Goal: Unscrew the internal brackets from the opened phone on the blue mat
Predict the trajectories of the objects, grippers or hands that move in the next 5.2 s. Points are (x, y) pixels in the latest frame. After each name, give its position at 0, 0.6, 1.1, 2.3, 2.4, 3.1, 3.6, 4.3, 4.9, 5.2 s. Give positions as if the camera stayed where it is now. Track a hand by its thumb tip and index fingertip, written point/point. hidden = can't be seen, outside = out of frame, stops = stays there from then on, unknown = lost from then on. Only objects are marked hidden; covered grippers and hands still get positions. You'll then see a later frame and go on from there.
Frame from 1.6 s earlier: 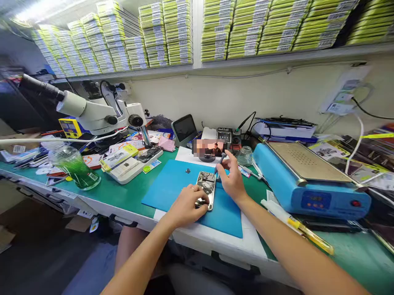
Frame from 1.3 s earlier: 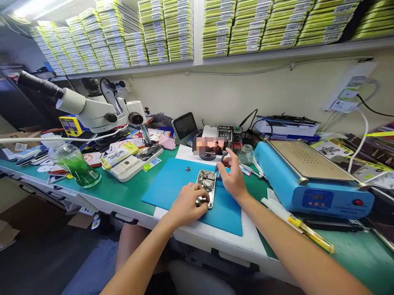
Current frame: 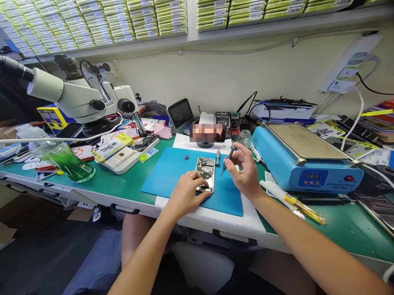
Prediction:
dark grey precision screwdriver: (229, 158) (218, 165) (222, 166) (215, 184) (215, 185) (214, 186) (214, 185) (215, 184) (212, 186) (215, 181)
right hand: (226, 159)/(229, 146) (216, 165)/(214, 158) (214, 168)/(212, 160) (206, 189)/(203, 181) stops

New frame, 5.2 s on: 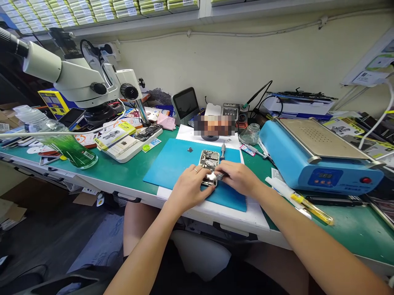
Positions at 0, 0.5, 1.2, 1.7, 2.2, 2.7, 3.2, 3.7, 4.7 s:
dark grey precision screwdriver: (219, 175) (230, 168) (217, 179) (215, 180) (233, 162) (234, 161) (238, 159) (241, 155) hidden
left hand: (214, 183)/(211, 176) (213, 184)/(210, 180) (214, 182)/(211, 174) (210, 183)/(212, 176) (213, 184)/(213, 181) stops
right hand: (214, 177)/(211, 170) (222, 170)/(220, 164) (208, 182)/(205, 175) (209, 183)/(207, 175) (225, 166)/(225, 159) (224, 163)/(224, 157) (227, 160)/(227, 155) (232, 156)/(230, 150) (222, 158)/(221, 152)

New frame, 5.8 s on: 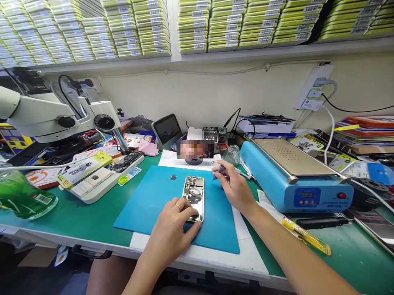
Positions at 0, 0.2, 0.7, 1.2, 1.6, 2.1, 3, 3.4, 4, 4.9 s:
silver precision screwdriver: (220, 170) (222, 172) (218, 172) (215, 177) (214, 178) (215, 177) stops

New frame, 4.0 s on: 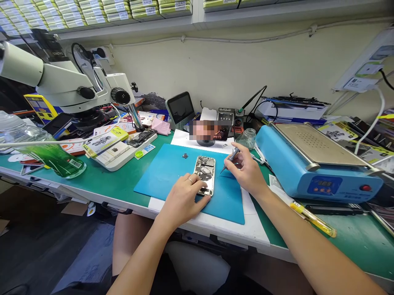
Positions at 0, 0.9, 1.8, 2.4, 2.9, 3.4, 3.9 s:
silver precision screwdriver: (231, 158) (232, 157) (230, 158) (230, 158) (231, 158) (238, 154) (235, 152)
left hand: (208, 193)/(206, 190) (209, 193)/(209, 189) (209, 194)/(211, 192) (209, 192)/(210, 188) (210, 187)/(210, 182) (220, 165)/(214, 159) (223, 168)/(215, 163)
right hand: (225, 160)/(228, 143) (225, 159)/(230, 142) (224, 160)/(229, 143) (224, 159)/(229, 142) (225, 159)/(230, 142) (232, 151)/(242, 137) (231, 152)/(241, 139)

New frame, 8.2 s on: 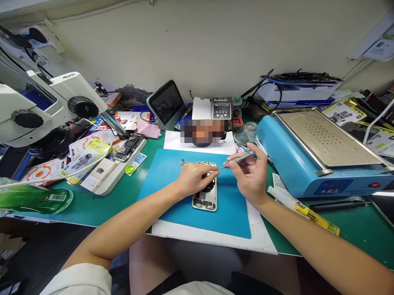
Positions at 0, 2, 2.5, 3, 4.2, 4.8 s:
right hand: (230, 162)/(244, 145) (229, 162)/(244, 145) (231, 162)/(236, 147) (228, 163)/(244, 145) stops

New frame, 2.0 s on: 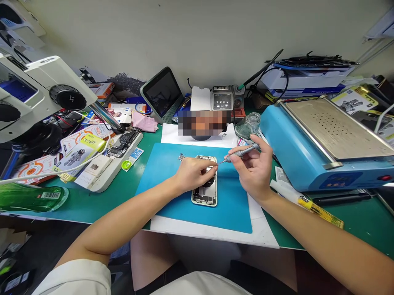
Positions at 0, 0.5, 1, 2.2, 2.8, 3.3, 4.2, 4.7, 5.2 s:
silver precision screwdriver: (241, 152) (241, 153) (240, 154) (240, 153) (240, 153) (240, 153) (239, 153) (237, 154) (226, 174)
left hand: (217, 171)/(216, 164) (217, 171)/(216, 165) (217, 170)/(215, 165) (217, 171)/(215, 165) (218, 171)/(216, 165) (218, 170)/(215, 166) (219, 169)/(214, 165) (204, 166)/(211, 163) (218, 231)/(219, 217)
right hand: (231, 156)/(248, 138) (233, 156)/(239, 139) (230, 157)/(248, 137) (230, 156)/(246, 137) (230, 156)/(247, 137) (229, 156)/(247, 137) (229, 156)/(246, 137) (229, 156)/(245, 137) (216, 181)/(227, 160)

